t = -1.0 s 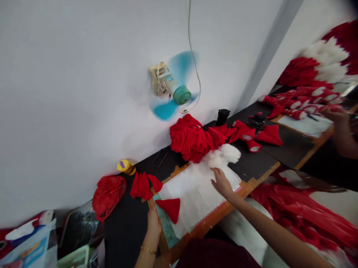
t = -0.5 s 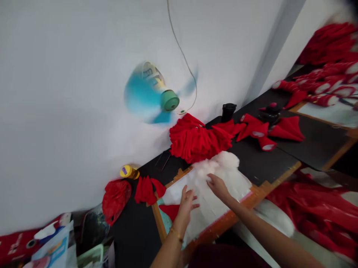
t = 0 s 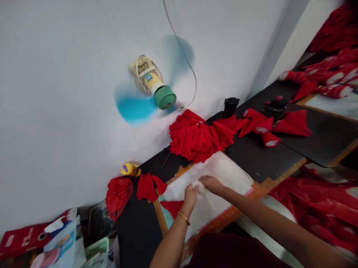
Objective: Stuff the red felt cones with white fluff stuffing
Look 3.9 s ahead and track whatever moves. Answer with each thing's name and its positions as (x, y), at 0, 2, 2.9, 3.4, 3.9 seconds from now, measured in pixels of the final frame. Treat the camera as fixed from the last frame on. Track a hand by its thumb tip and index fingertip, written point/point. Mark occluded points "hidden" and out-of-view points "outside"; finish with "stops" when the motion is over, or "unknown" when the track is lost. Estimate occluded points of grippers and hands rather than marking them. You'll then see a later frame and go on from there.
tuft of white stuffing: (198, 185) (171, 210) (170, 209) (169, 206) (170, 204)
left hand: (199, 185)/(197, 187) (163, 219)/(165, 217) (167, 217)/(167, 213) (163, 209)/(165, 210) (165, 208)/(166, 204)
right hand: (206, 183)/(199, 181) (178, 221)/(175, 222) (170, 217)/(169, 206) (169, 213)/(171, 205) (172, 201)/(177, 203)

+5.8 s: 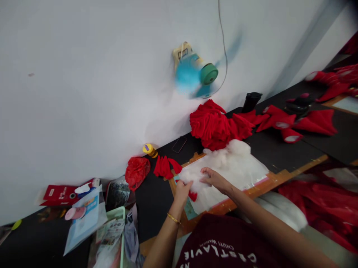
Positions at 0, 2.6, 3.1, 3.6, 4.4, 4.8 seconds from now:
red felt cone: (192, 196) (192, 196) (192, 196) (192, 196) (189, 185) (192, 186)
tuft of white stuffing: (192, 176) (201, 185) (207, 187) (205, 191) (219, 189) (207, 183)
left hand: (194, 180)/(191, 181) (199, 176)/(199, 179) (208, 187)/(207, 182) (206, 184)/(206, 184) (196, 196)/(195, 189) (192, 187)/(194, 183)
right hand: (201, 180)/(202, 174) (202, 187)/(198, 184) (210, 184)/(204, 166) (207, 194)/(200, 184) (218, 190)/(216, 188) (205, 185)/(202, 186)

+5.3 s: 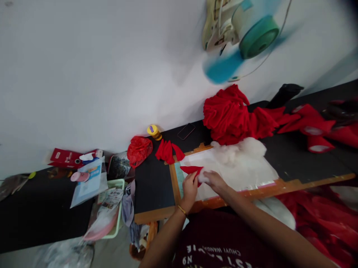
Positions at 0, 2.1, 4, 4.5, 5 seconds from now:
red felt cone: (192, 170) hidden (187, 175) (198, 178) (197, 183)
tuft of white stuffing: (202, 176) (190, 170) hidden hidden hidden
right hand: (200, 173)/(198, 175) (192, 173)/(189, 166) (191, 182)/(184, 179) (194, 177)/(191, 180) unknown

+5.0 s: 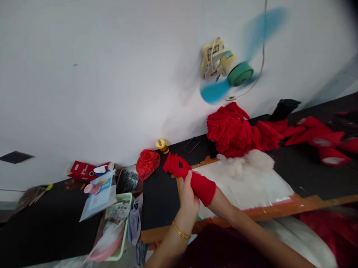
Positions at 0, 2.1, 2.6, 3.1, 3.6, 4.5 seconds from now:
red felt cone: (202, 187) (192, 180) (188, 179) (193, 184) (193, 179) (200, 182)
left hand: (192, 171)/(193, 171) (187, 170)/(192, 171) (185, 170)/(190, 170) (190, 175)/(190, 172) (188, 172)/(193, 172) (200, 177)/(203, 176)

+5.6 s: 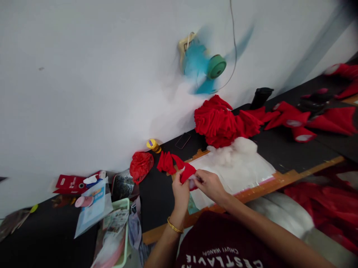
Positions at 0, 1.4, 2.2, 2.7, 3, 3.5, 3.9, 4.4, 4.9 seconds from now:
red felt cone: (187, 172) (194, 174) (193, 174) (197, 172) (198, 174) (197, 173) (196, 173) (197, 175) (194, 172)
tuft of white stuffing: (192, 181) hidden (194, 177) (198, 175) (198, 178) (200, 179) (197, 181) hidden hidden
left hand: (189, 177)/(187, 170) (188, 181)/(189, 175) (188, 176)/(187, 168) (194, 176)/(189, 168) (193, 172)/(190, 171) (192, 175)/(192, 170) (189, 176)/(190, 171) (196, 178)/(195, 174) (180, 168)/(183, 163)
right hand: (198, 178)/(197, 181) (203, 175)/(202, 172) (198, 180)/(194, 164) (206, 177)/(198, 165) (204, 177)/(196, 167) (206, 174)/(201, 167) (206, 178)/(203, 171) (204, 178)/(202, 176) (206, 176)/(200, 174)

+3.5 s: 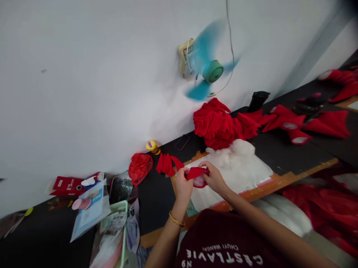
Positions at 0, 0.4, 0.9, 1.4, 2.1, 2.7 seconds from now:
left hand: (191, 176)/(191, 171) (188, 177)/(189, 172) (195, 179)/(194, 175) (179, 169)/(182, 165) (183, 164)/(190, 162) (189, 168)/(191, 166)
right hand: (205, 175)/(199, 168) (205, 179)/(201, 173) (202, 180)/(201, 177) (204, 178)/(199, 175) (200, 182)/(190, 173) (198, 183)/(191, 177)

